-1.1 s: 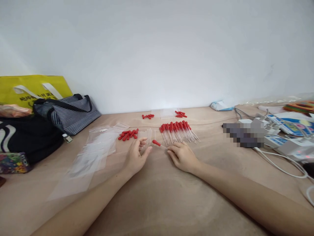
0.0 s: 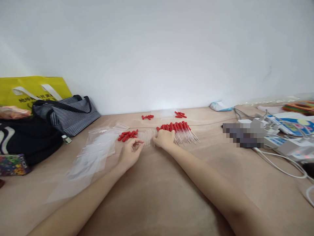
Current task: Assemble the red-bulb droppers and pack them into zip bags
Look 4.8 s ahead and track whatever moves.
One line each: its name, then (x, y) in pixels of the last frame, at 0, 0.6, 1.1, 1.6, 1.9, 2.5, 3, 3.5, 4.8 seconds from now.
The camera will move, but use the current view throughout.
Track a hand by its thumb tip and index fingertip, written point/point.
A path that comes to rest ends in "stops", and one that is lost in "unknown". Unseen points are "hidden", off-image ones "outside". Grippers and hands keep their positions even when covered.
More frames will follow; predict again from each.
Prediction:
red rubber bulb: hidden hidden (157, 158) (156, 153) (155, 151) (156, 154) (157, 158) (157, 160) (158, 129)
clear glass dropper tube: hidden hidden (175, 146) (169, 152) (168, 151) (168, 157) (168, 157) (167, 159) hidden
left hand: (142, 143)/(142, 143) (130, 133)/(130, 134) (153, 161)/(157, 159) (158, 154)/(161, 155) (157, 152)/(158, 153) (159, 155)/(162, 156) (160, 159)/(162, 161) (162, 161)/(163, 164) (150, 153)/(148, 155)
right hand: (155, 136)/(159, 138) (159, 135)/(161, 134) (181, 150)/(174, 147) (172, 154)/(169, 153) (171, 154)/(168, 153) (169, 160)/(168, 159) (171, 157)/(168, 158) (167, 161)/(165, 162) (162, 135)/(161, 133)

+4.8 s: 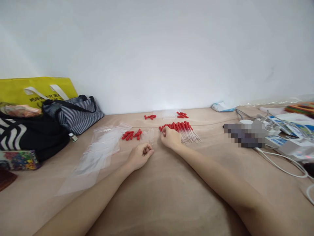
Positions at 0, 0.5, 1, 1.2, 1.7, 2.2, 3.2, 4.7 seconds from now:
clear glass dropper tube: hidden hidden hidden hidden (172, 136) (171, 147) (170, 155) hidden
left hand: (153, 151)/(152, 153) (143, 138)/(142, 140) (140, 132)/(139, 134) (141, 132)/(141, 132) (159, 154)/(156, 155) (158, 151)/(162, 149) (164, 158)/(165, 160) unknown
right hand: (165, 134)/(164, 132) (156, 135)/(159, 136) (152, 136)/(154, 135) (152, 137)/(154, 135) (171, 141)/(171, 142) (177, 150)/(171, 149) (177, 155)/(172, 155) (179, 151)/(177, 151)

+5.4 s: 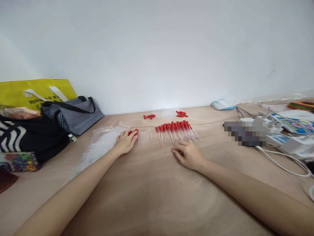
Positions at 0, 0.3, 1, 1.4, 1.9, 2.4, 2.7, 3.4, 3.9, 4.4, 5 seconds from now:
clear glass dropper tube: hidden hidden hidden hidden hidden (150, 162) (150, 162) hidden hidden hidden (174, 150)
pile of red rubber bulbs: (132, 133) (133, 133) (140, 138) (138, 145) (138, 145) (138, 145) (138, 145) (140, 147) (138, 144) (139, 145) (140, 149)
bunch of clear glass tubes: (145, 137) (145, 137) (151, 140) (150, 142) (152, 145) (155, 146) stops
left hand: (136, 136)/(137, 131) (139, 134)/(137, 130) (147, 140)/(146, 137) (155, 128)/(156, 129) (155, 132)/(156, 127) (145, 123)/(145, 124) (147, 123)/(145, 122) (137, 157)/(135, 157) (137, 147)/(131, 149) (143, 134)/(138, 137) (143, 137)/(136, 141)
right hand: (175, 152)/(173, 153) (173, 153)/(172, 155) (173, 153)/(172, 155) (173, 153)/(172, 155) (173, 153)/(172, 155) (173, 153)/(172, 155) (159, 174)/(162, 164) (152, 161)/(156, 160) (147, 157)/(150, 156) (148, 156)/(148, 158) (183, 154)/(184, 156)

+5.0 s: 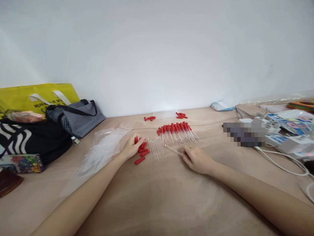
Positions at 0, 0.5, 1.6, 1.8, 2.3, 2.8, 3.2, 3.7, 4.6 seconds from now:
red rubber bulb: hidden hidden hidden (140, 156) (146, 159) (157, 155) (159, 155) (163, 152) (160, 152)
left hand: (144, 138)/(138, 143) (148, 175)/(141, 155) (142, 149)/(134, 152) (148, 154)/(141, 159) (150, 160)/(145, 162) (161, 157)/(160, 159) (162, 157)/(164, 154) (163, 156)/(161, 153) (165, 156)/(167, 153)
right hand: (183, 155)/(184, 157) (180, 153)/(184, 155) (178, 151)/(180, 152) (181, 150)/(182, 151) (175, 149)/(178, 148) (176, 148)/(178, 149) (176, 148)/(178, 150) (175, 151)/(175, 153) (174, 156)/(171, 156)

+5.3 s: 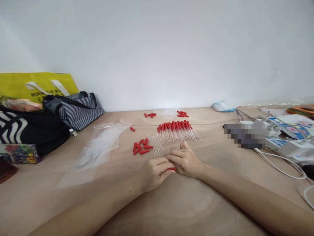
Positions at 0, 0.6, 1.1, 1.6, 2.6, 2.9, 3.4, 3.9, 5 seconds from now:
red rubber bulb: (171, 169) (160, 153) (159, 154) (159, 158) (186, 126) (193, 126) stops
clear glass dropper tube: (170, 151) (169, 152) (169, 155) (169, 157) (191, 134) (197, 133) (198, 135) stops
red rubber bulb: (132, 129) (132, 129) (132, 129) (132, 129) (132, 129) (132, 129) (132, 129) (133, 130) (155, 153)
left hand: (171, 168)/(175, 167) (163, 155)/(165, 152) (163, 156)/(164, 156) (165, 158)/(165, 160) (159, 156)/(161, 146) (159, 157)/(163, 151) (153, 147)/(156, 144) (131, 129)/(133, 131) (155, 156)/(157, 156)
right hand: (172, 160)/(167, 161) (174, 154)/(171, 154) (173, 157)/(169, 156) (175, 157)/(170, 159) (189, 136)/(187, 130) (198, 133)/(198, 131) (195, 133)/(196, 133) (168, 149)/(170, 150) (166, 145)/(168, 147)

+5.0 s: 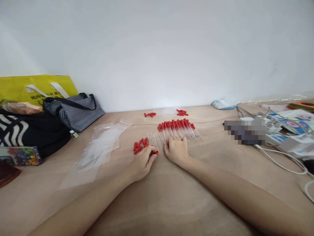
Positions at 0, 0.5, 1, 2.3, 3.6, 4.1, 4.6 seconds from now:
red rubber bulb: (155, 152) (158, 155) (157, 155) (155, 153) (158, 154) (158, 159) (158, 160)
clear glass dropper tube: hidden hidden hidden (159, 134) (168, 154) (168, 157) (168, 158)
left hand: (155, 155)/(158, 155) (158, 158)/(160, 158) (156, 157)/(158, 158) (155, 156)/(157, 155) (160, 156)/(163, 153) (162, 160)/(163, 159) (162, 161)/(163, 161)
right hand: (166, 143)/(168, 146) (163, 143)/(165, 143) (166, 144)/(166, 144) (168, 137)/(168, 137) (171, 154)/(172, 156) (172, 156)/(173, 159) (171, 158)/(172, 160)

